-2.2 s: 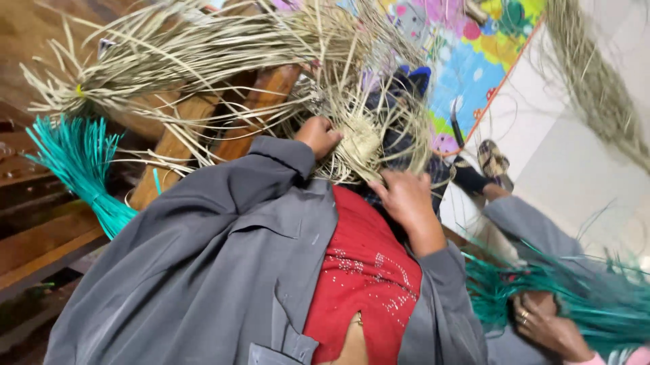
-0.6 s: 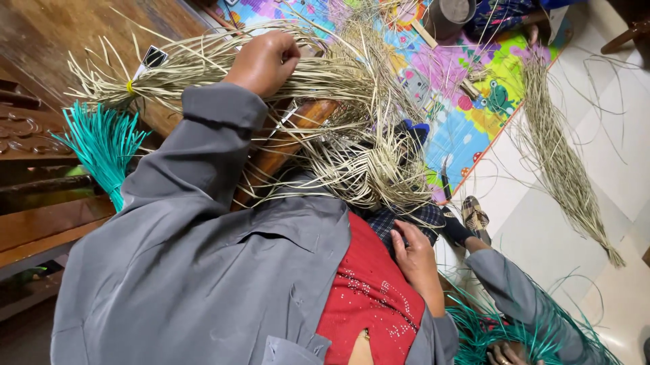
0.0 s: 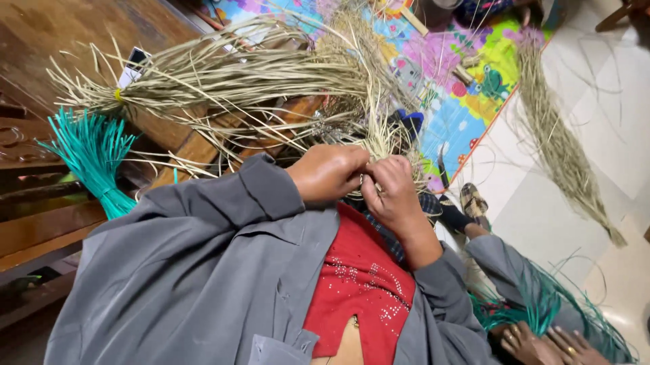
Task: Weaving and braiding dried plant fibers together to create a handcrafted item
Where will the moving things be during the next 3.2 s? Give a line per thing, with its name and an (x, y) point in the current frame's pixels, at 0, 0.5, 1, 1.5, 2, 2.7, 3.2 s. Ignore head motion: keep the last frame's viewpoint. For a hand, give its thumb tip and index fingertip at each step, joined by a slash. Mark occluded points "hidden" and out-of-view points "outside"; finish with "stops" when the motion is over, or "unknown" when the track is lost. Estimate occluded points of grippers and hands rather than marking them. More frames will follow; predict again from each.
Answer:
single dried fiber strand: (364, 174) (354, 157) (371, 170) (389, 185) (392, 183) (389, 180) (369, 152)
left hand: (356, 180)/(357, 172) (290, 105)/(291, 100) (213, 75)/(213, 72) (382, 177)/(380, 174) (366, 167)/(362, 163) (314, 116)/(317, 113) (284, 75)/(286, 73)
right hand: (363, 175)/(365, 172) (424, 197)/(420, 201) (514, 255)/(508, 262) (393, 188)/(393, 180) (412, 199)/(411, 193) (450, 243)/(444, 238) (436, 234)/(437, 231)

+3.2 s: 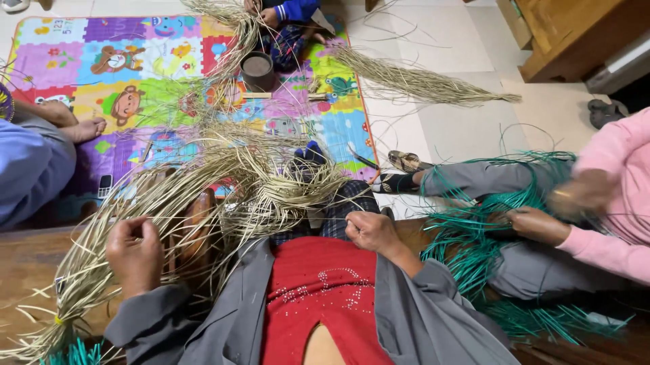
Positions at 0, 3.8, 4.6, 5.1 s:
single dried fiber strand: (249, 217) (361, 253) (341, 256) (319, 257)
left hand: (146, 225)/(145, 224) (165, 198)/(169, 195) (303, 211)/(301, 213) (286, 218)/(283, 220)
right hand: (351, 223)/(349, 220) (467, 170)/(458, 164) (311, 198)/(304, 192) (357, 166)/(343, 167)

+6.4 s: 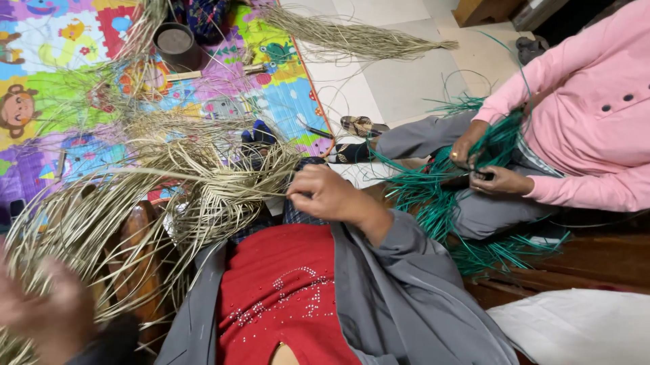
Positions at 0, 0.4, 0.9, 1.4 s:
single dried fiber strand: (183, 175) (250, 215) (259, 211) (271, 195)
left hand: (52, 265)/(59, 277) (251, 226)/(249, 219) (248, 227)/(245, 229) (241, 229)/(241, 227)
right hand: (294, 198)/(291, 198) (254, 217)/(264, 216) (270, 187)/(277, 188) (305, 162)/(295, 149)

